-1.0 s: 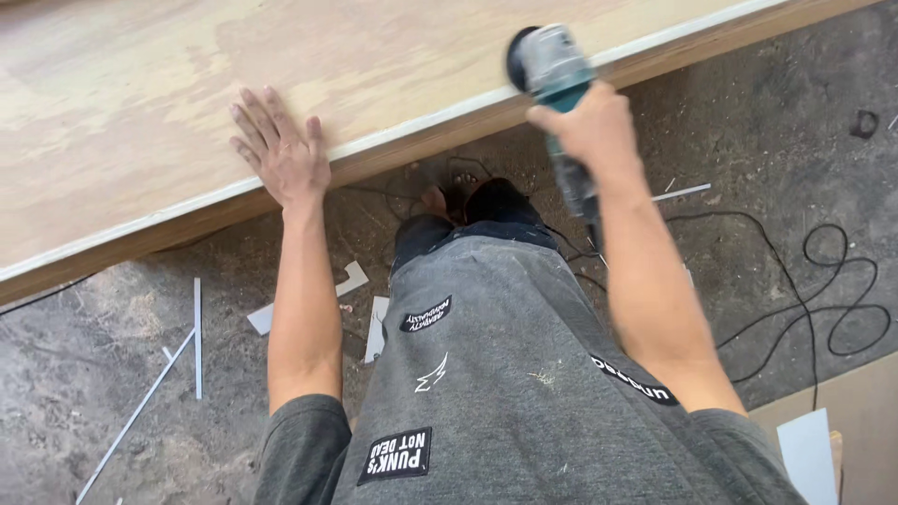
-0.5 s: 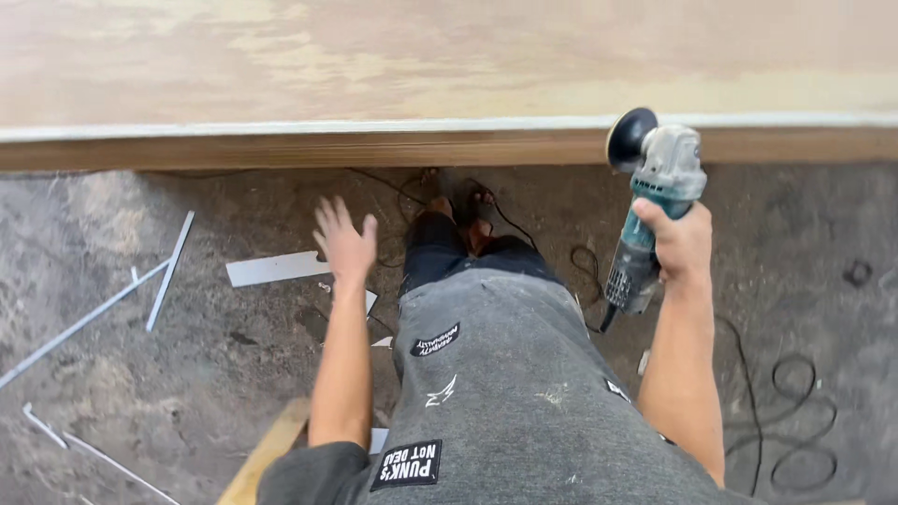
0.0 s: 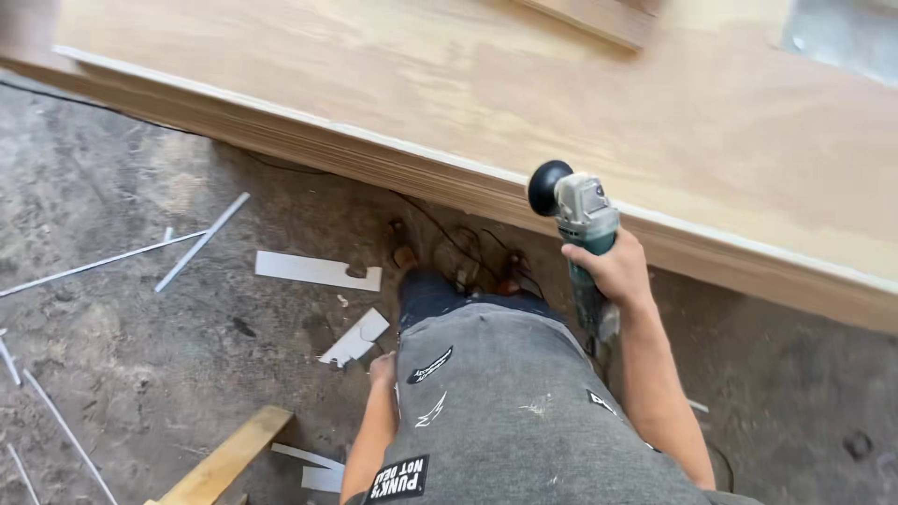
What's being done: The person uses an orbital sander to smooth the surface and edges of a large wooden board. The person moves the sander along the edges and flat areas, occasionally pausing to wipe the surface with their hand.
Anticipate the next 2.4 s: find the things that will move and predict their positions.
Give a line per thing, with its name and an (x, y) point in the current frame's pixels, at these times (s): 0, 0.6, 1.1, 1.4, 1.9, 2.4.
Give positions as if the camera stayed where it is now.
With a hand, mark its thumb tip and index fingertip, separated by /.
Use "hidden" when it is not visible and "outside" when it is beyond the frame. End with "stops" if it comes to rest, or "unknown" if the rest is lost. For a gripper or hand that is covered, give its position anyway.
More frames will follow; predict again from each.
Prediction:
teal and silver sander with black disc: (588, 236) (404, 176) (410, 169) (396, 155) (362, 138) (349, 139)
left hand: (398, 342)/(399, 350) (224, 282)/(228, 281) (308, 288)/(315, 288) (259, 256)/(263, 258) (297, 293)/(300, 295) (285, 277)/(288, 278)
right hand: (561, 249)/(588, 240) (372, 185)/(415, 179) (371, 179)/(423, 177) (356, 164)/(408, 160) (331, 151)/(379, 144) (320, 151)/(366, 145)

